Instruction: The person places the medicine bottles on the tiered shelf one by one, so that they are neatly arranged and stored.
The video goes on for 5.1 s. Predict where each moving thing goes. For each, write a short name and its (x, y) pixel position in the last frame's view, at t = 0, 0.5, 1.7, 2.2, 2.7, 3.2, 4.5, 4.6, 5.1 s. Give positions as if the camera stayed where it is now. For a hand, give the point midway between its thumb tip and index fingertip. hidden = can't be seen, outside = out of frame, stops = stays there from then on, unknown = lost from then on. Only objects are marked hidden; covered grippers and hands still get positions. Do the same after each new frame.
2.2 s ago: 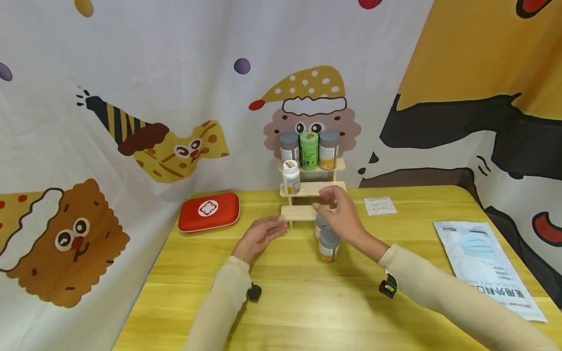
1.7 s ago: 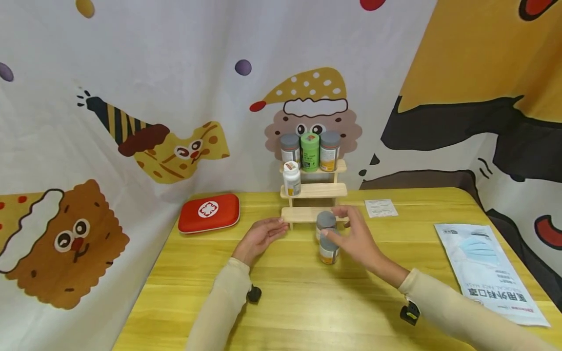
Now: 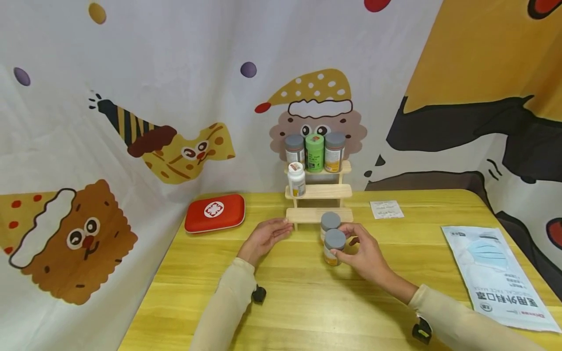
gray-capped medicine bottle with white and orange label: (334, 247) (337, 246) (335, 210) (327, 195) (325, 183) (318, 179) stops
right hand: (338, 241) (341, 239) (340, 204) (332, 187) (327, 176) (320, 171) (321, 170) (321, 170) (327, 176)

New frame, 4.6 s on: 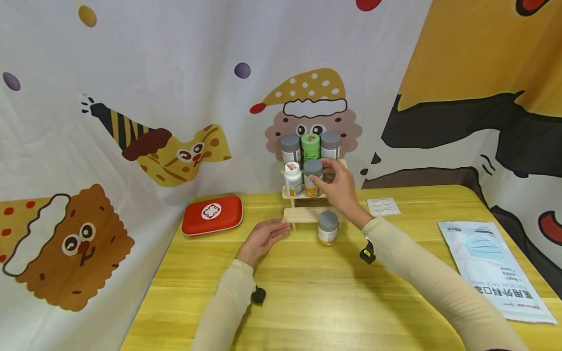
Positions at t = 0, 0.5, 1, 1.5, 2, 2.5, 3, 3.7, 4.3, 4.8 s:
gray-capped medicine bottle with white and orange label: (328, 228) (328, 228) (328, 228) (328, 228) (328, 229) (328, 228) (328, 227) (337, 210) (340, 184) (335, 178)
right hand: (317, 169) (324, 175) (329, 193) (331, 212) (329, 221) (329, 222) (331, 220) (340, 204) (343, 174) (339, 169)

